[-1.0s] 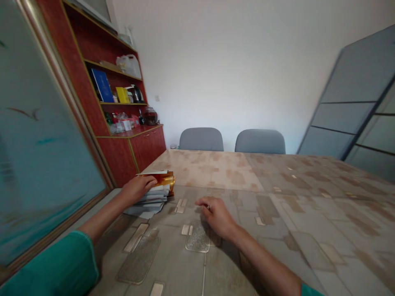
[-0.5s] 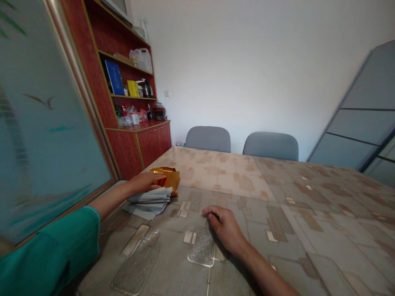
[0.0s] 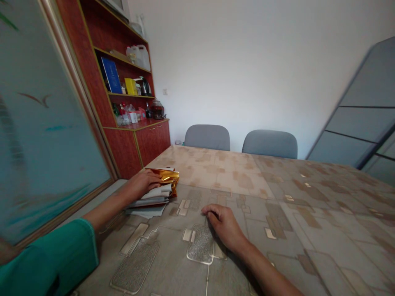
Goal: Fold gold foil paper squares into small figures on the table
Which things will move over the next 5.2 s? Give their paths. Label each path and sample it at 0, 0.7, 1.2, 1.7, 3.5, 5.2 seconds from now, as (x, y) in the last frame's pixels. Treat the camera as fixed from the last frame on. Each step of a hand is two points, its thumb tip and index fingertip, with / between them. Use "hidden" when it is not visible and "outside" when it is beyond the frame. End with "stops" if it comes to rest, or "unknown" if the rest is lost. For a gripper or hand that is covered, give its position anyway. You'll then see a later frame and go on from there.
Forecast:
gold foil paper square: (175, 183) (204, 205) outside outside outside (239, 294)
right hand: (210, 214)/(200, 216) (209, 217)/(208, 205) outside (252, 285)/(245, 284) (251, 278)/(255, 287) unknown

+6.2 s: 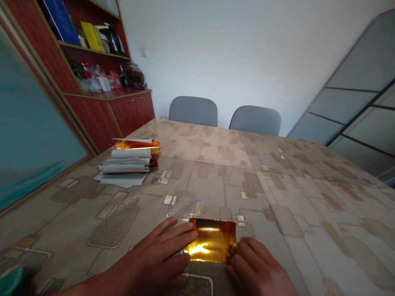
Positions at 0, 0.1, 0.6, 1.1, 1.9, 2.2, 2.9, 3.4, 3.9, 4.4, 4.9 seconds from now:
gold foil paper square: (211, 241) (210, 240) (210, 241) (210, 238) (212, 239) (212, 240) (215, 235) (216, 229) stops
left hand: (184, 270)/(194, 262) (191, 254)/(197, 259) (194, 248)/(205, 250) (201, 260)/(206, 253) (204, 260)/(214, 246) (196, 249)/(212, 245) (200, 239)/(203, 248) (200, 234)/(199, 232) (200, 228)/(198, 227) (196, 224)/(195, 226) (196, 223)/(193, 226)
right hand: (229, 254)/(227, 269) (225, 246)/(222, 258) (225, 249)/(216, 233) (219, 250)/(216, 250) (232, 265)/(220, 256) (253, 258)/(237, 253) (226, 250)/(217, 258) (220, 237)/(218, 247) (216, 230)/(222, 242) (215, 228)/(224, 238) (216, 227)/(223, 238)

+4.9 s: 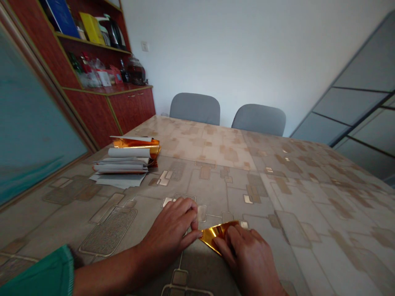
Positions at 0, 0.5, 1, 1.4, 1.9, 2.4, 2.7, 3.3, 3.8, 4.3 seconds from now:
gold foil paper square: (218, 236) (218, 238) (217, 249) (215, 249) (215, 248) (214, 238) (213, 237) stops
left hand: (196, 229)/(194, 232) (205, 249)/(211, 242) (201, 249)/(205, 257) (208, 264)/(208, 267) (192, 254)/(196, 264) (191, 229)/(199, 217) (193, 229)/(198, 222) (201, 266)/(222, 253) (197, 269)/(220, 253) (197, 278)/(221, 253)
right hand: (218, 235)/(226, 245) (222, 254)/(222, 261) (227, 260)/(225, 262) (216, 294)/(211, 248) (235, 264)/(233, 276) (230, 238)/(238, 250) (232, 235)/(239, 244) (231, 228)/(240, 241) (233, 225)/(238, 239) (235, 227)/(234, 220)

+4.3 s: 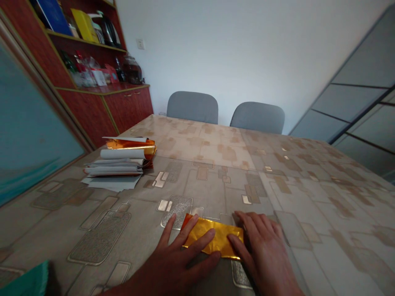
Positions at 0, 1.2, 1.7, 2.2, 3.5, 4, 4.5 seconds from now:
gold foil paper square: (212, 238) (211, 239) (218, 243) (217, 244) (217, 250) (215, 246) (211, 247)
left hand: (195, 283)/(219, 257) outside/(196, 247) outside/(202, 259) (176, 275)/(201, 261) (196, 266)/(197, 268) (188, 245)/(190, 245) (192, 239)/(193, 237)

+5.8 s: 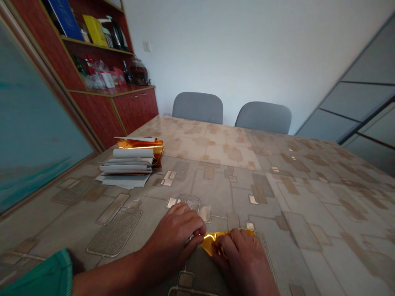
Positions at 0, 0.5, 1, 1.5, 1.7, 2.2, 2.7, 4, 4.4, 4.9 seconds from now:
gold foil paper square: (221, 242) (225, 243) (226, 241) (226, 240) (227, 240) (225, 241) (224, 241) (229, 248) (219, 241) (218, 235)
left hand: (202, 232)/(200, 240) (203, 230)/(199, 237) (206, 282)/(217, 263) (205, 269)/(219, 262) (201, 266)/(218, 262) (194, 273)/(218, 260) (189, 275)/(218, 257) (199, 284)/(223, 252) (214, 236)/(221, 232) (216, 252)/(222, 247)
right hand: (216, 245)/(220, 253) (221, 255)/(216, 248) (221, 257)/(216, 248) (224, 257)/(214, 246) (225, 252)/(214, 244) (228, 249)/(216, 231) (231, 248)/(216, 241) (239, 237)/(228, 231) (229, 266)/(223, 273) (216, 287)/(207, 264)

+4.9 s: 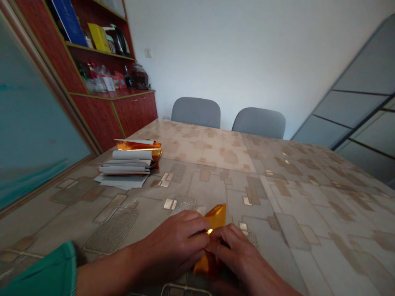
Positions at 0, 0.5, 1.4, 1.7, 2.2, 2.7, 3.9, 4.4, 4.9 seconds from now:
gold foil paper square: (212, 234) (214, 235) (210, 242) (208, 245) (206, 240) (203, 242) (203, 241) (207, 244) (207, 244)
right hand: (209, 284)/(201, 262) (232, 231)/(223, 211) (215, 258)/(206, 250) (216, 261)/(210, 255) (209, 254)/(205, 257) (207, 251)/(208, 257) (208, 248)/(209, 255) (217, 253)/(215, 259) (217, 255)/(211, 243)

